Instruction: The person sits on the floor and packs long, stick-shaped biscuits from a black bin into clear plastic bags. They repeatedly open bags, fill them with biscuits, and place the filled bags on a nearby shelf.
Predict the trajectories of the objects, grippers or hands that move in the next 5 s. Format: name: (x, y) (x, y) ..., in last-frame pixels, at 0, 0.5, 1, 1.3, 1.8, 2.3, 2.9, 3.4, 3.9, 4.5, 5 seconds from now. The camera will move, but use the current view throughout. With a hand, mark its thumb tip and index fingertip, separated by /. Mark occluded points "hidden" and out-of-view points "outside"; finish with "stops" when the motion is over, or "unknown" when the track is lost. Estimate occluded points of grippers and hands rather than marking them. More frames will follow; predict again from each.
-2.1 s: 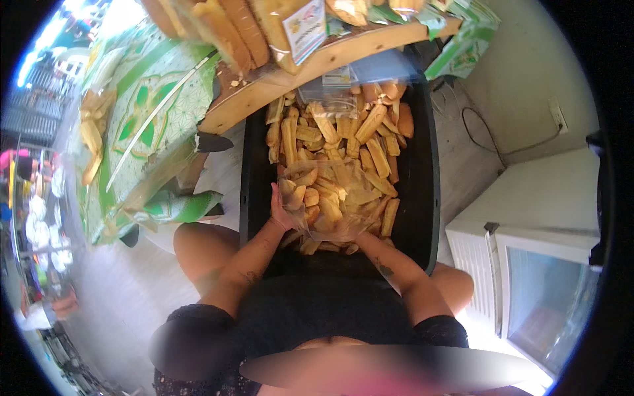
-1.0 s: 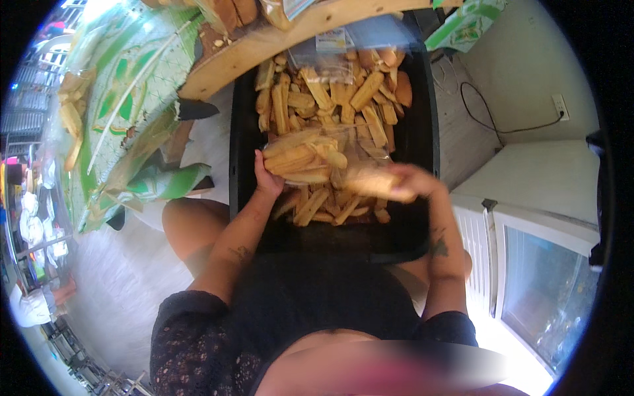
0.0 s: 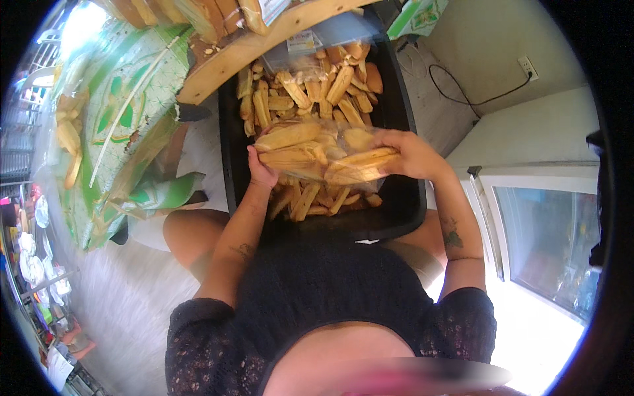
clear labelled bag filled with biscuits: (307, 148) (292, 129) (301, 128) (316, 145) (318, 130) (315, 132) (320, 137) (322, 129) (333, 136) (326, 145) (326, 142)
first handful of stick biscuits: (363, 165) (352, 122) (331, 119) (312, 145) (340, 118) (338, 139) (310, 143) (334, 134) (323, 146) (317, 157) (323, 157)
left hand: (245, 145)/(270, 127) (236, 137)/(260, 116) (233, 123)/(264, 96) (272, 130)/(300, 133) (266, 133)/(284, 122) (267, 124)/(277, 110) (266, 119)/(285, 103) (249, 131)/(269, 105) (253, 135)/(286, 109) (269, 143)/(293, 126) (278, 149)/(283, 120)
right hand: (385, 170)/(373, 145) (376, 137)/(372, 115) (363, 127)/(352, 109) (339, 154)/(324, 123) (377, 140)/(366, 109) (370, 159)/(359, 140) (346, 146)/(348, 118) (375, 134)/(368, 133) (358, 139)/(356, 115) (361, 151)/(356, 135) (365, 144)/(357, 118)

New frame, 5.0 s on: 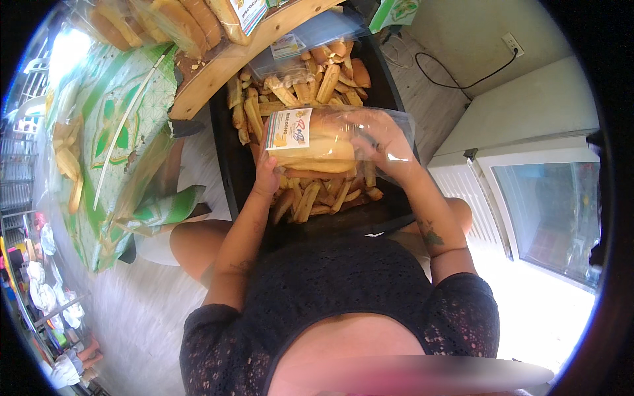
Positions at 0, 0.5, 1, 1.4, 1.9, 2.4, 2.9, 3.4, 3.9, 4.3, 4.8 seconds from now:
clear labelled bag filled with biscuits: (319, 142) (324, 147) (325, 147) (323, 156) (334, 152) (328, 145) (322, 159) (318, 153) (340, 172) (308, 170) (81, 123)
left hand: (273, 154)/(275, 125) (271, 154)/(278, 124) (268, 149)/(282, 129) (275, 143)/(290, 134) (275, 153)/(290, 133) (285, 149)/(305, 146) (282, 151)/(302, 147) (279, 164)/(305, 156) (324, 196)/(323, 149) (308, 206)/(285, 155) (96, 154)/(53, 173)
right hand: (358, 140)/(347, 115) (368, 141)/(370, 128) (363, 132)/(359, 115) (348, 160)/(332, 136) (368, 147)/(367, 141) (359, 148)/(360, 121) (350, 173)/(346, 161) (359, 157)/(355, 155) (359, 172)/(354, 176) (331, 211)/(340, 149) (194, 191)/(191, 105)

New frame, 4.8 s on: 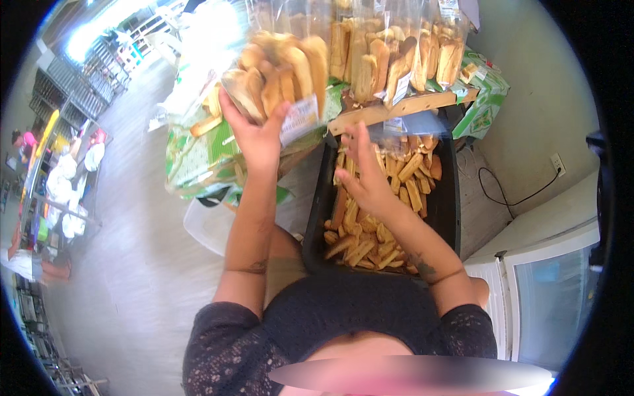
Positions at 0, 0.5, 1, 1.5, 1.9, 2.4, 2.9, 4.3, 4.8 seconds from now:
clear labelled bag filled with biscuits: (277, 81) (288, 57) stops
clear plastic bag: (392, 145) (392, 145) (399, 160) (378, 232) (387, 230) (386, 221) (382, 227) (417, 240) (423, 249)
left hand: (291, 105)/(229, 89) (393, 153)/(388, 132) (386, 187)/(389, 186) (378, 261)/(386, 253) (370, 212)/(371, 210) (387, 187)/(399, 203) (388, 232)/(388, 218) (373, 220)/(387, 200) (383, 208)/(388, 202)
right hand: (335, 170)/(361, 123) (388, 175)/(407, 150) (407, 184)/(412, 182) (382, 249)/(376, 249) (417, 218)/(414, 213) (384, 207)/(395, 192) (391, 230)/(390, 220) (383, 213)/(376, 211) (401, 233)/(393, 231)

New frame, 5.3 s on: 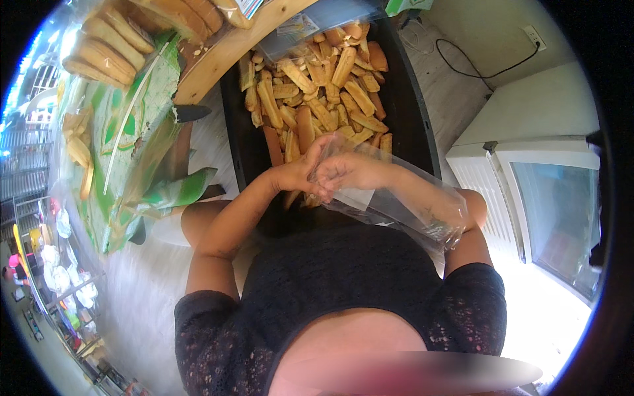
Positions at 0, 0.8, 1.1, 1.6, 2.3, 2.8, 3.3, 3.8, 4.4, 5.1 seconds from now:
clear plastic bag: (388, 193) (375, 183) (323, 106) (325, 93) (319, 120) (316, 117) (322, 117) (314, 106) (307, 93) (294, 98)
left hand: (327, 194)/(332, 131) (336, 163)/(328, 121) (274, 121)/(255, 90) (277, 129)/(291, 119) (282, 146)/(292, 136) (283, 142)/(292, 134) (285, 140)/(295, 134) (280, 138)/(292, 130) (272, 124)/(286, 115) (269, 132)/(281, 123)
right hand: (326, 187)/(320, 184) (316, 157)/(317, 140) (394, 98)/(386, 102) (328, 188)/(330, 179) (351, 137)/(374, 122) (359, 134)/(373, 131) (364, 138)/(369, 149) (354, 152)/(350, 163) (351, 132)/(356, 133) (340, 154)/(331, 140)

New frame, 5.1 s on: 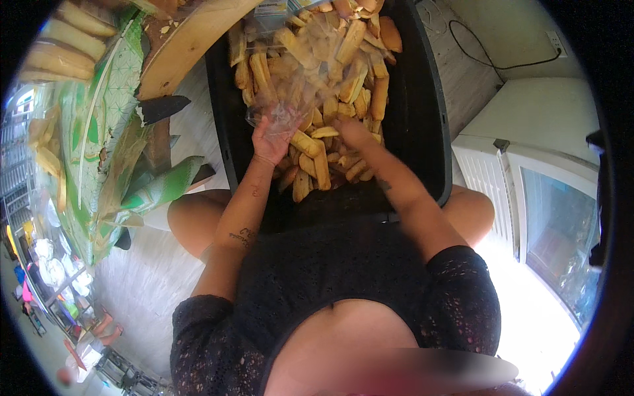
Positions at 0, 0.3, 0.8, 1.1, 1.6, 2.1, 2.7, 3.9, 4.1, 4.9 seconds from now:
clear plastic bag: (292, 74) (286, 72) (301, 73) (305, 73) (309, 74) (315, 71) (315, 78) (329, 105) (329, 108) (376, 145)
second handful of stick biscuits: hidden (321, 107) (313, 128) (337, 122) (328, 150) (332, 147) (331, 173) (433, 110) (393, 111) (357, 143)
left hand: (262, 114)/(276, 102) (252, 114)/(270, 97) (258, 114)/(275, 98) (261, 112)/(278, 96) (262, 111)/(280, 94) (265, 111)/(284, 93) (265, 112)/(282, 95) (277, 121)/(288, 109) (277, 119)/(295, 111) (271, 69)/(272, 81)
right hand: (340, 135)/(332, 120) (318, 119)/(328, 102) (302, 160)/(304, 139) (327, 120)/(326, 123) (322, 161)/(337, 148) (327, 166)/(345, 143) (347, 190)/(328, 165) (442, 136)/(421, 89) (413, 118)/(393, 89) (349, 150)/(341, 127)

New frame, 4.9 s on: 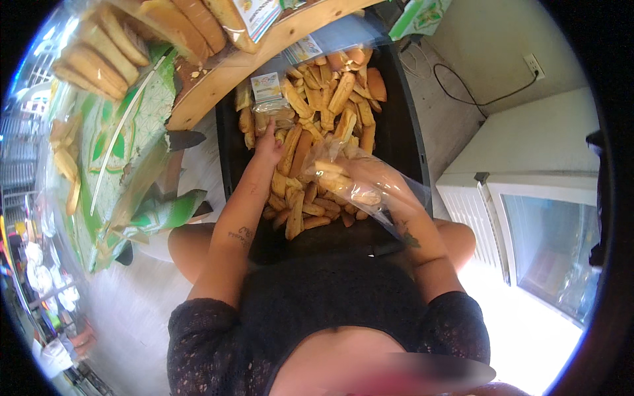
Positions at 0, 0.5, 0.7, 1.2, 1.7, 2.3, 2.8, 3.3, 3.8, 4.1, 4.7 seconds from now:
clear plastic bag: (362, 186) (352, 184) (355, 178) (373, 188) (355, 166) (321, 147) (305, 146) stops
second handful of stick biscuits: (345, 184) (337, 184) (337, 181) (351, 195) (330, 174) (303, 155) (298, 155) stops
flat empty plastic bag with label: (269, 99) (272, 71) (285, 61) (288, 72) stops
third handful of stick biscuits: hidden hidden hidden hidden hidden hidden hidden (340, 207) (336, 186) (332, 178) (334, 190)
left hand: (271, 116)/(271, 127) (261, 74)/(257, 79) (281, 67)/(277, 72) (296, 162)/(326, 159) (308, 188)/(306, 145) (264, 158)/(278, 140) (264, 158)/(281, 149) stops
right hand: (338, 191)/(331, 171) (339, 196)/(326, 167) (343, 192)/(328, 166) (365, 208)/(327, 190) (358, 184)/(335, 145) (388, 132)/(391, 130) (358, 207)/(356, 189) (346, 207)/(344, 191) (346, 196)/(339, 180) (336, 188)/(334, 171) (344, 205)/(339, 181)

